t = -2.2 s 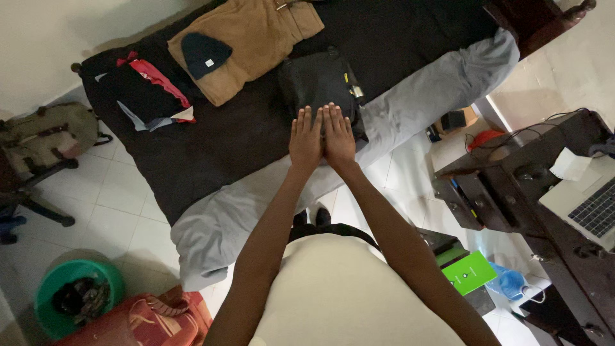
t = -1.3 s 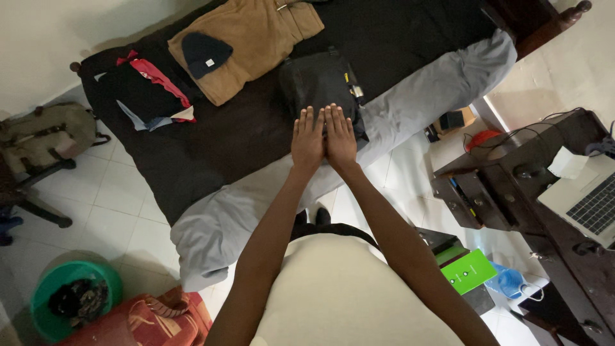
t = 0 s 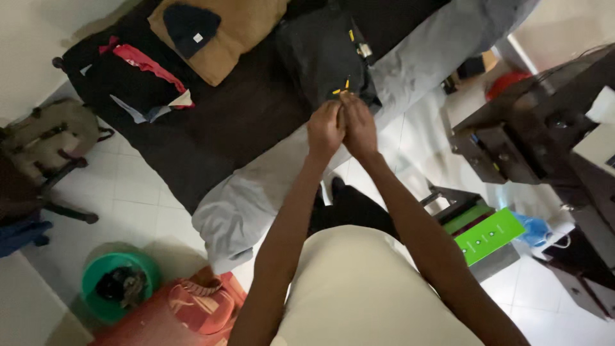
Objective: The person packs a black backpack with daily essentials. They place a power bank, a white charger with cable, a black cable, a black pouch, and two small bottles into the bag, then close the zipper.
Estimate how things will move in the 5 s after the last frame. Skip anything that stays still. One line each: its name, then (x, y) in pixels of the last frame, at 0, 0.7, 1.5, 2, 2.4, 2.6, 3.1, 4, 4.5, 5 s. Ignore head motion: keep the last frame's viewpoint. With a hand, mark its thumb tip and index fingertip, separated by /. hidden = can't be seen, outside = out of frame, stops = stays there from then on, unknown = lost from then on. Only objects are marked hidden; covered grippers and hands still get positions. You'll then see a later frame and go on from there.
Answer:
steel water bottle with black lid: (365, 52) (365, 52) (365, 52) (362, 34) (359, 39) (361, 48) (370, 55) (417, 64) (465, 149) (531, 266)
black backpack with yellow zipper pulls: (322, 58) (322, 58) (327, 71) (331, 44) (332, 45) (328, 58) (330, 69) (317, 65) stops
left hand: (341, 112)/(340, 104) (387, 64)/(385, 56) (367, 102)/(364, 84) (363, 72)/(370, 58) (367, 70)/(373, 58) (364, 83)/(370, 73) (370, 81)/(367, 75) (398, 38)/(394, 43) (455, 121)/(454, 129) (483, 257)/(528, 239)
right hand: (341, 120)/(343, 96) (387, 72)/(393, 46) (373, 92)/(372, 81) (369, 38)/(376, 40) (356, 34)/(368, 36) (358, 47)/(371, 40) (367, 60)/(381, 48) (433, 75)/(458, 57) (471, 142)/(519, 137) (531, 266)/(578, 283)

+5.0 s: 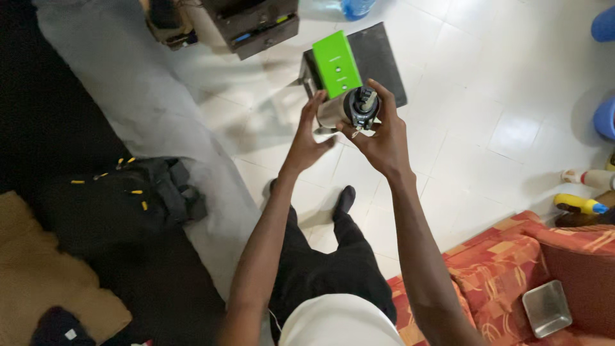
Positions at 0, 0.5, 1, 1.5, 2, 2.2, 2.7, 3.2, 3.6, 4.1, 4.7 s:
steel water bottle with black lid: (348, 110) (451, 96) (459, 56) outside outside outside outside outside outside outside outside
left hand: (338, 138)/(322, 93) (473, 121)/(461, 86) (482, 74)/(468, 38) outside outside outside outside outside outside outside outside
right hand: (339, 127)/(368, 81) (474, 132)/(521, 71) (489, 69)/(522, 21) outside outside outside outside outside outside outside outside

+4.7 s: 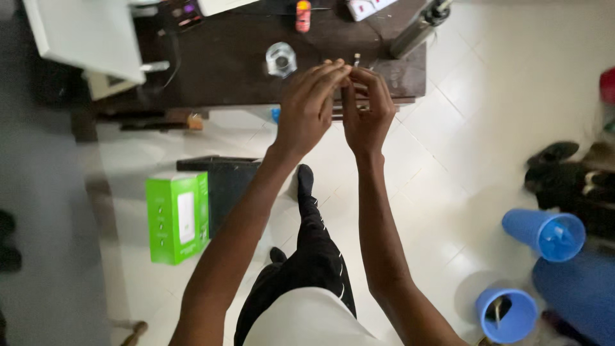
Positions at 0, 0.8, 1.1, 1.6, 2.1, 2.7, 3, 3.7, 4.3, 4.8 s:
black backpack with yellow zipper pulls: (6, 245) (6, 245) (6, 245) (6, 245) (6, 245) outside outside outside (1, 235) (2, 234)
left hand: (335, 83)/(347, 66) outside outside outside outside outside outside outside outside unknown
right hand: (345, 79)/(348, 70) outside outside outside outside outside outside outside outside outside

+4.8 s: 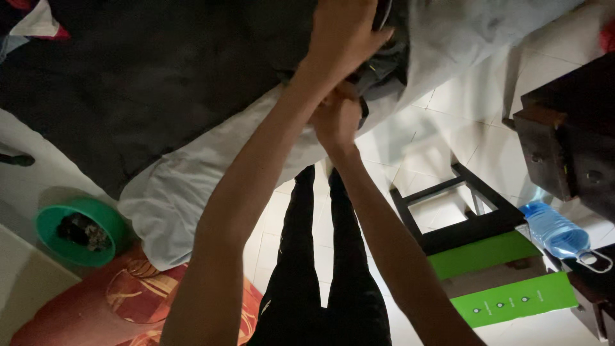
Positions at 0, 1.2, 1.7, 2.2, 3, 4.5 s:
black backpack with yellow zipper pulls: (322, 34) (325, 36) (319, 20) (312, 17) (292, 4) outside
black pouch with strap: hidden (280, 0) (280, 0) (292, 11) (360, 44) (334, 42)
right hand: (312, 94)/(320, 93) (214, 43)/(226, 46) outside outside (390, 108)/(391, 78) outside

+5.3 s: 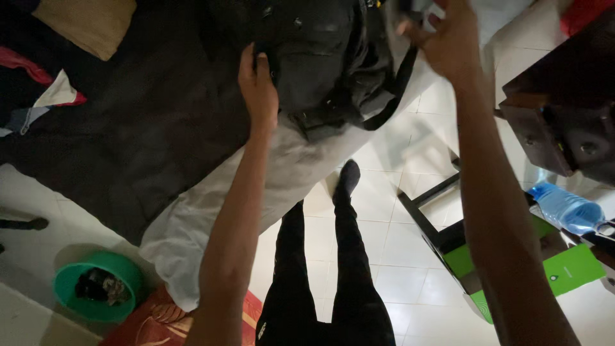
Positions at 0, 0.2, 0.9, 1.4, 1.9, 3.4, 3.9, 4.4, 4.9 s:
black pouch with strap: (312, 53) (313, 53) (312, 52) (313, 49) (321, 50) (312, 65) (313, 66) (324, 39) (324, 39)
white charger with cable: hidden hidden hidden hidden hidden (310, 43) (335, 21) (360, 16) (401, 62)
left hand: (262, 54)/(258, 39) (273, 68)/(263, 48) (289, 87)/(283, 77) (303, 84)/(286, 51) (278, 72)/(275, 47) (300, 105)/(306, 98) (296, 101)/(301, 95) (330, 92)/(302, 45) (361, 71)/(347, 30)
right hand: (409, 26)/outside (365, 34)/(379, 3) (300, 61)/(308, 38) (302, 54)/(306, 44) (355, 14)/(357, 14) (322, 62)/(316, 24) (361, 30)/(366, 9) (388, 13)/outside (409, 82)/(433, 32)

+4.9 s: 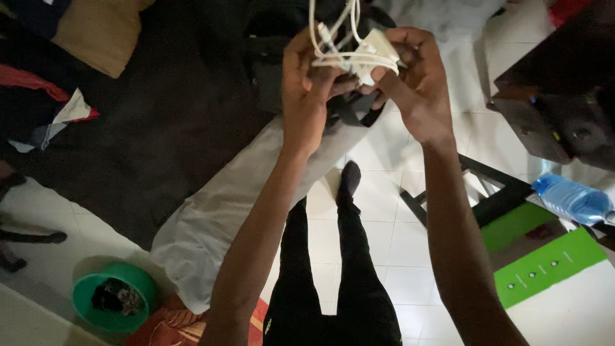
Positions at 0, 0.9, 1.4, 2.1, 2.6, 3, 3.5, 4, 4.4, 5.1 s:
white charger with cable: (368, 56) outside outside outside outside outside outside outside outside outside
left hand: (333, 66)/(320, 32) outside outside outside outside outside outside outside outside outside
right hand: (376, 73)/(393, 28) outside outside outside outside outside outside outside outside outside

